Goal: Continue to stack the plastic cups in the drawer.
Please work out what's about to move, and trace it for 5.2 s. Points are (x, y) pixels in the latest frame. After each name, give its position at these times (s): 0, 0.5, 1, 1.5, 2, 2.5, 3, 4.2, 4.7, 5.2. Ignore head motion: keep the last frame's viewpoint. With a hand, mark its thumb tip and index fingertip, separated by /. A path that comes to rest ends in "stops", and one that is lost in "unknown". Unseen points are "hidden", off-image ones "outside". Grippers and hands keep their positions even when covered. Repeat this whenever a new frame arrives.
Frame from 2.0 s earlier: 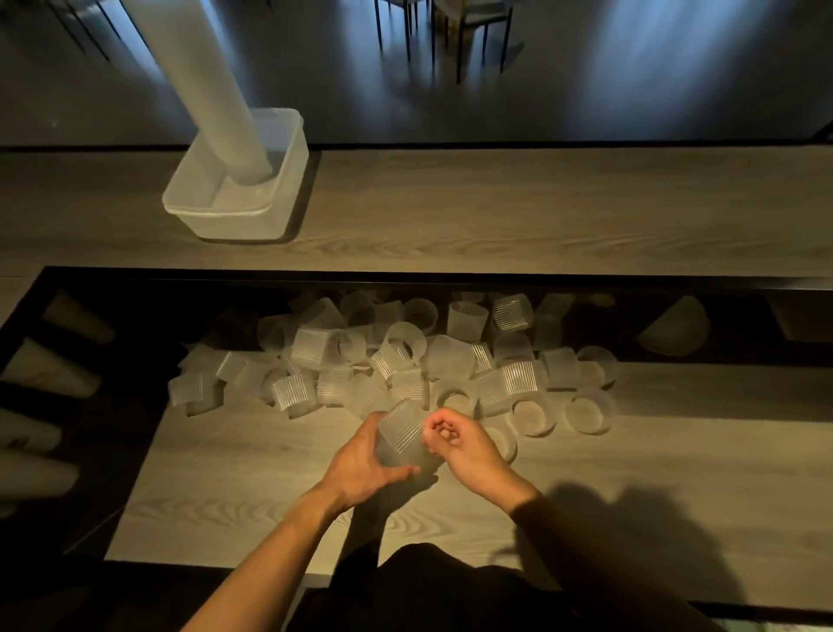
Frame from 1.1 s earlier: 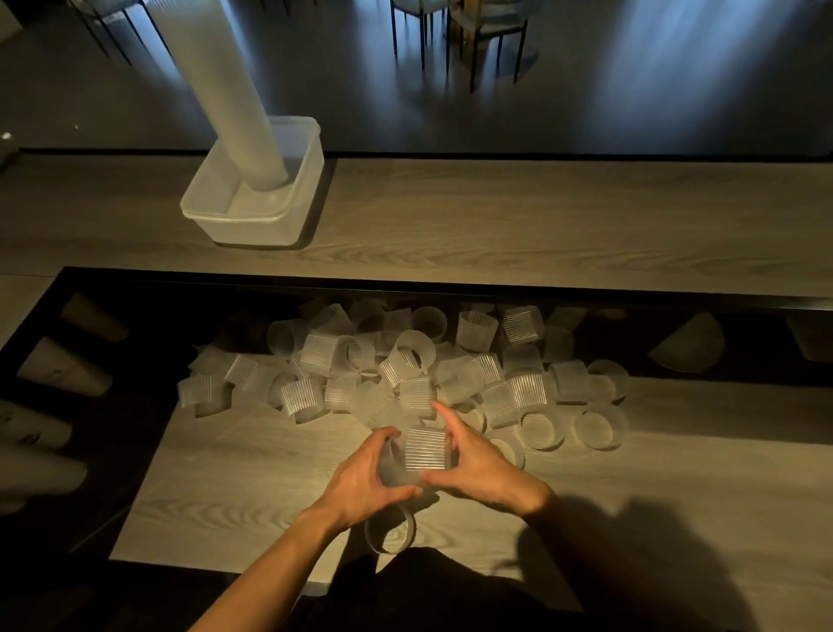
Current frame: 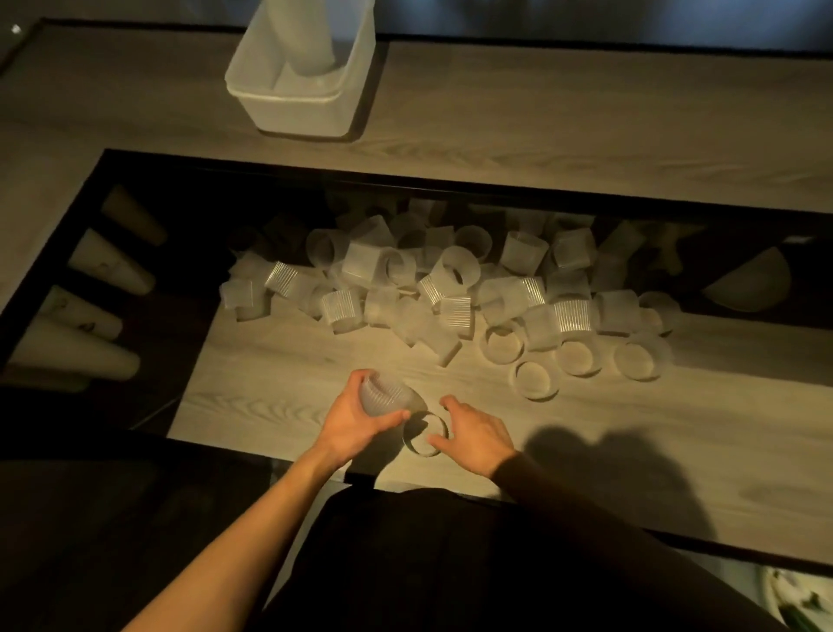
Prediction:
stack of translucent ribbed cups: (384, 395) (373, 413) (399, 405) (400, 381) (442, 373) (489, 386) (521, 388) (550, 375) (575, 364) (587, 364)
translucent ribbed plastic cup: (427, 433) (433, 394) (420, 372) (410, 363) hidden hidden hidden hidden hidden hidden
translucent ribbed plastic cup: (535, 377) (535, 377) (535, 377) (535, 377) (531, 379) (527, 381) (515, 378) hidden hidden hidden
translucent ribbed plastic cup: (579, 354) (579, 354) (579, 354) (579, 354) (579, 354) (579, 354) (579, 354) (550, 363) hidden hidden
translucent ribbed plastic cup: (642, 357) (642, 357) (642, 357) (642, 357) (642, 357) (642, 357) (642, 357) (642, 357) (639, 353) (591, 351)
left hand: (411, 413)/(379, 375) (399, 431)/(367, 392) (426, 428)/(399, 382) (426, 405)/(401, 355) (458, 400)/(447, 350) (507, 411)/(484, 364) (543, 412)/(519, 355) (570, 399)/(543, 341) (594, 389)/(565, 335) (604, 389)/(579, 332)
right hand: (427, 430)/(440, 402) (453, 401)/(455, 386) (416, 387)/(430, 373) (414, 382)/(416, 381) (488, 362)/(498, 353) (513, 387)/(523, 387) (546, 371)/(537, 367) (587, 358)/(577, 354) (639, 354)/(640, 340) (634, 350)/(626, 342)

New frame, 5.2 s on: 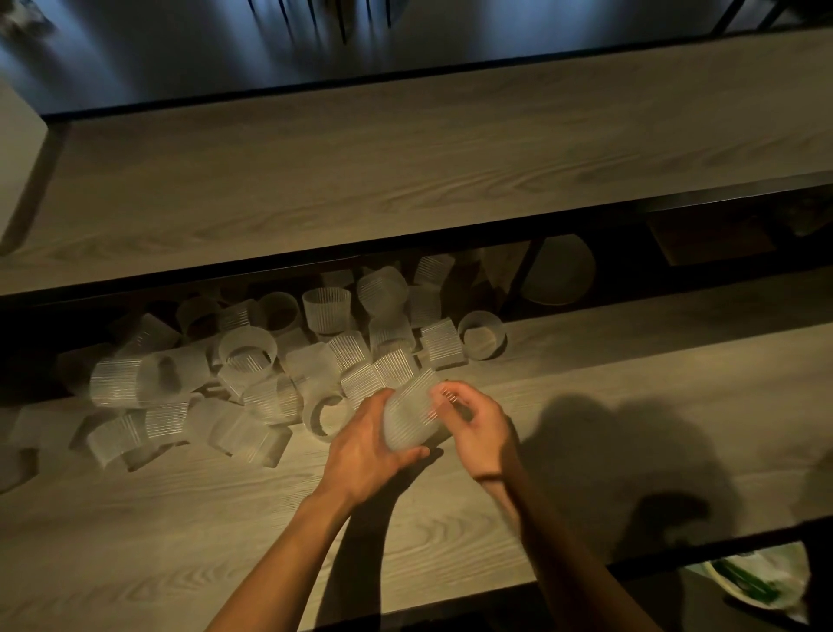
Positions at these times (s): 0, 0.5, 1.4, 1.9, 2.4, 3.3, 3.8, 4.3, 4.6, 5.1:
stack of translucent ribbed cups: (407, 422) (410, 405) (402, 396) (369, 416) (360, 400) (335, 429) (322, 426) (333, 439) (337, 437) (317, 438)
translucent ribbed plastic cup: (482, 335) (482, 335) (414, 372) (378, 397) hidden hidden hidden hidden hidden hidden
translucent ribbed plastic cup: (442, 343) (442, 343) (442, 343) (442, 343) (438, 342) (349, 397) hidden hidden hidden hidden
translucent ribbed plastic cup: (397, 369) (397, 369) (397, 369) (397, 369) (397, 369) (397, 369) (397, 367) (407, 373) (403, 374) (329, 422)
left hand: (428, 447)/(393, 386) (430, 429)/(390, 373) (426, 418)/(386, 359) (395, 441)/(355, 384) (381, 426)/(334, 371) (360, 456)/(316, 399) (348, 456)/(301, 396) (359, 458)/(316, 419) (364, 457)/(322, 410) (349, 448)/(310, 403)
right hand: (438, 397)/(429, 390) (460, 363)/(454, 350) (429, 377)/(420, 371) (388, 397)/(377, 391) (430, 343)/(448, 325) (351, 402)/(339, 407) (380, 367)/(417, 339) (384, 381)/(418, 352) (381, 395)/(416, 363) (341, 418)/(338, 396)

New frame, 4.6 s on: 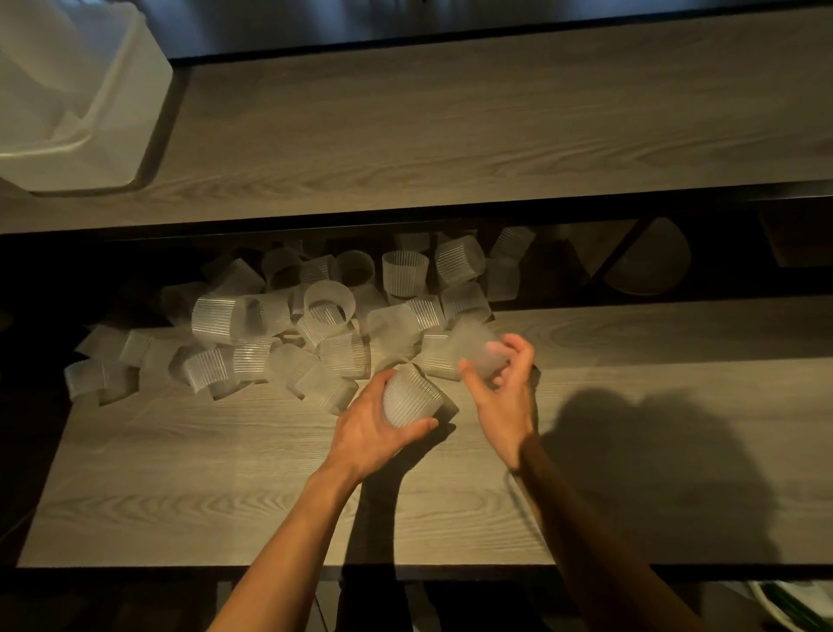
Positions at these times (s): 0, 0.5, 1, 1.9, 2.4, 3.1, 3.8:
stack of translucent ribbed cups: (410, 397) (394, 395) (377, 400) (326, 421) (290, 429) (227, 422) (241, 412)
translucent ribbed plastic cup: (476, 347) (399, 383) hidden hidden hidden hidden hidden
translucent ribbed plastic cup: (401, 375) (401, 375) (401, 375) (393, 393) (360, 386) (236, 405) hidden
left hand: (437, 420)/(396, 370) (427, 409)/(388, 362) (400, 421)/(362, 371) (346, 446)/(313, 395) (305, 457)/(285, 401) (241, 447)/(234, 397) (249, 442)/(239, 392)
right hand: (459, 364)/(496, 337) (421, 379)/(415, 359) (451, 353)/(451, 335) (390, 381)/(422, 350) (352, 393)/(383, 365) (247, 394)/(257, 386) (333, 358)/(332, 355)

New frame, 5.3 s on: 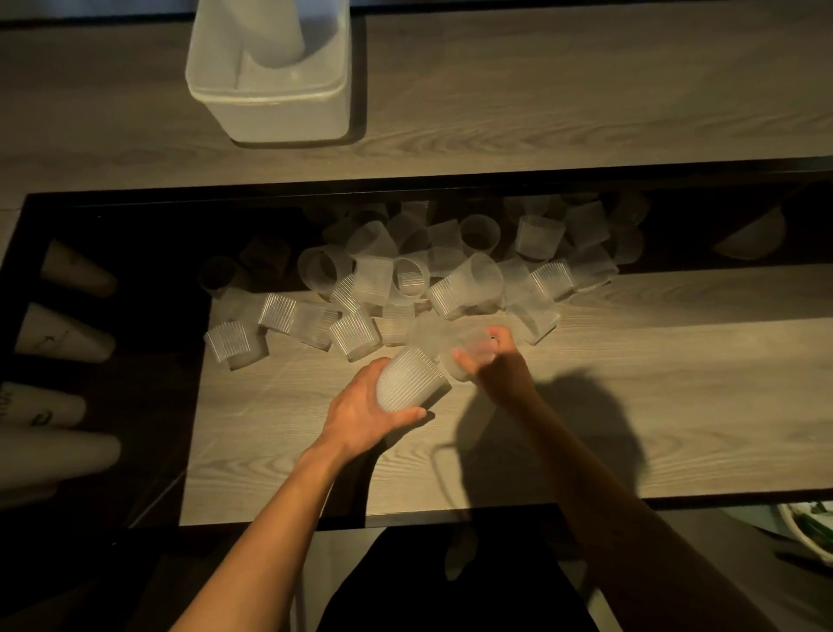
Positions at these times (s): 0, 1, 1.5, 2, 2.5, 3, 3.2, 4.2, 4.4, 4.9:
stack of translucent ribbed cups: (409, 379) (390, 383) (359, 397) (355, 393) (312, 396) (322, 388) (332, 386) (361, 397) (361, 391) (342, 379)
translucent ribbed plastic cup: (431, 332) (431, 332) (416, 362) (381, 373) hidden hidden hidden hidden hidden hidden
translucent ribbed plastic cup: (355, 334) (355, 334) (355, 334) (355, 334) (344, 336) (349, 353) (361, 363) hidden hidden hidden
translucent ribbed plastic cup: (397, 322) (397, 322) (397, 322) (397, 322) (397, 322) (397, 322) (397, 322) (411, 362) (386, 366) hidden
left hand: (428, 408)/(397, 359) (415, 411)/(379, 365) (382, 420)/(353, 378) (370, 424)/(346, 372) (333, 419)/(301, 377) (339, 413)/(305, 375) (347, 418)/(317, 374) (375, 429)/(354, 382) (377, 420)/(354, 375) (361, 405)/(329, 365)
right hand: (456, 351)/(480, 333) (433, 330)/(422, 322) (405, 370)/(424, 345) (372, 376)/(369, 330) (332, 350)/(326, 313) (343, 371)/(349, 384) (369, 373)/(363, 380) (410, 334)/(401, 336) (386, 336)/(378, 350) (374, 311)/(390, 285)

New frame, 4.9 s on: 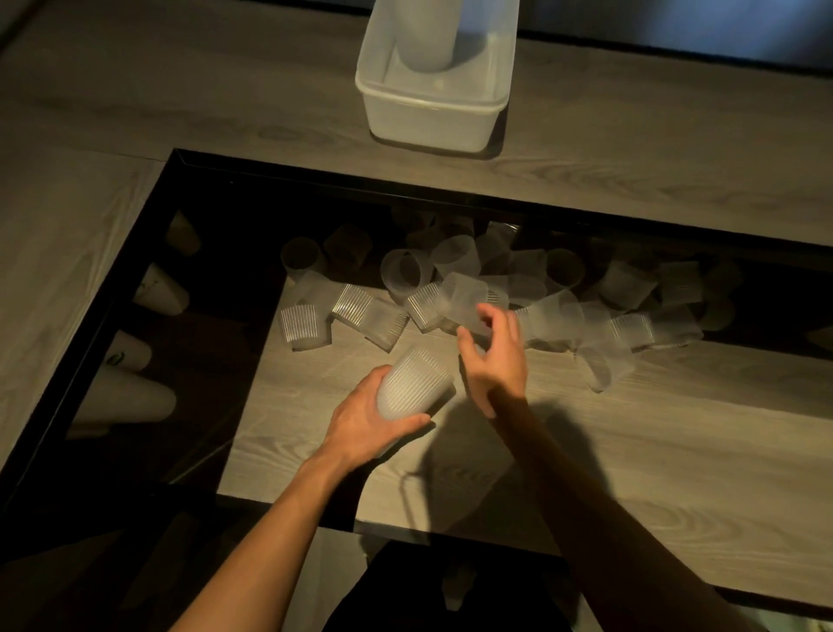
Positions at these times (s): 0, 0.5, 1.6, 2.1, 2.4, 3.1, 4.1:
stack of translucent ribbed cups: (413, 384) (406, 356) (399, 376) (412, 385) (400, 379) (343, 379) (335, 375)
translucent ribbed plastic cup: hidden hidden (447, 353) (433, 370) (415, 363) hidden hidden
left hand: (430, 416)/(400, 367) (421, 388)/(390, 340) (409, 409)/(381, 362) (419, 422)/(400, 363) (409, 417)/(380, 363) (355, 409)/(322, 361) (347, 410)/(315, 360)
right hand: (462, 325)/(479, 301) (438, 319)/(452, 274) (456, 351)/(461, 335) (443, 363)/(438, 371) (427, 333)/(424, 326) (378, 323)/(397, 294) (377, 310)/(373, 289)

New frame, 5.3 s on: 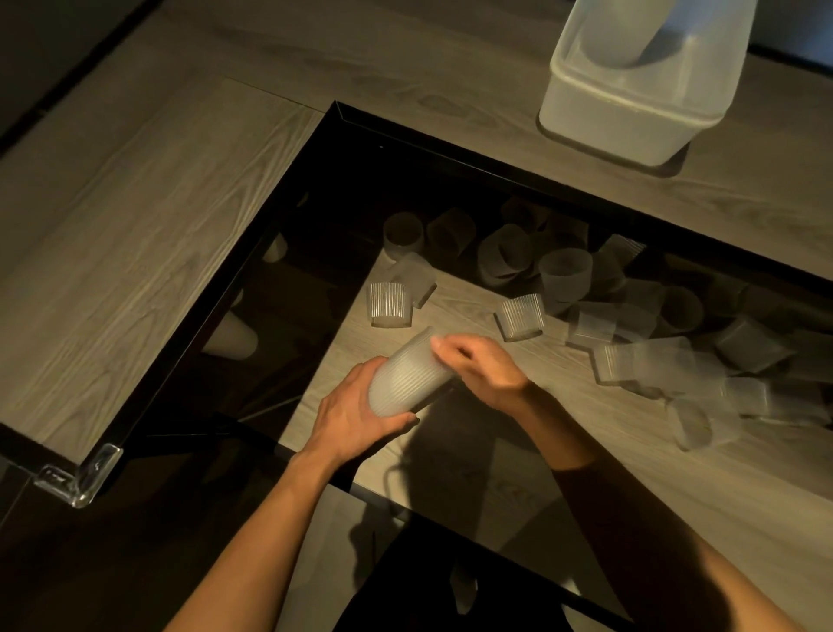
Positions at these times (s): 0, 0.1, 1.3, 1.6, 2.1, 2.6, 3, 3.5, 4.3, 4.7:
stack of translucent ribbed cups: (407, 377) (408, 374) (392, 361) (391, 361) (391, 355) (393, 360) (439, 379) (454, 366) (478, 374) (523, 385)
translucent ribbed plastic cup: (389, 304) (389, 304) (425, 328) (418, 332) hidden hidden hidden hidden hidden hidden
translucent ribbed plastic cup: (411, 278) (411, 278) (411, 278) (411, 278) (454, 266) (432, 320) (485, 358) hidden hidden hidden
translucent ribbed plastic cup: (521, 317) (521, 317) (521, 317) (521, 317) (521, 317) (521, 317) (521, 317) (515, 314) (513, 349) (543, 371)
left hand: (415, 418)/(390, 360) (415, 415)/(388, 357) (402, 400)/(368, 345) (402, 400)/(365, 347) (402, 393)/(365, 341) (400, 401)/(368, 346) (435, 424)/(415, 361) (450, 409)/(425, 349) (471, 424)/(450, 359) (522, 433)/(499, 366)
right hand: (437, 340)/(436, 359) (444, 313)/(437, 310) (429, 336)/(424, 331) (429, 332)/(425, 330) (452, 287)/(454, 292) (454, 312)/(442, 316) (472, 349)/(474, 369) (507, 316)/(515, 280) (542, 361)/(531, 367) (573, 379)/(564, 381)

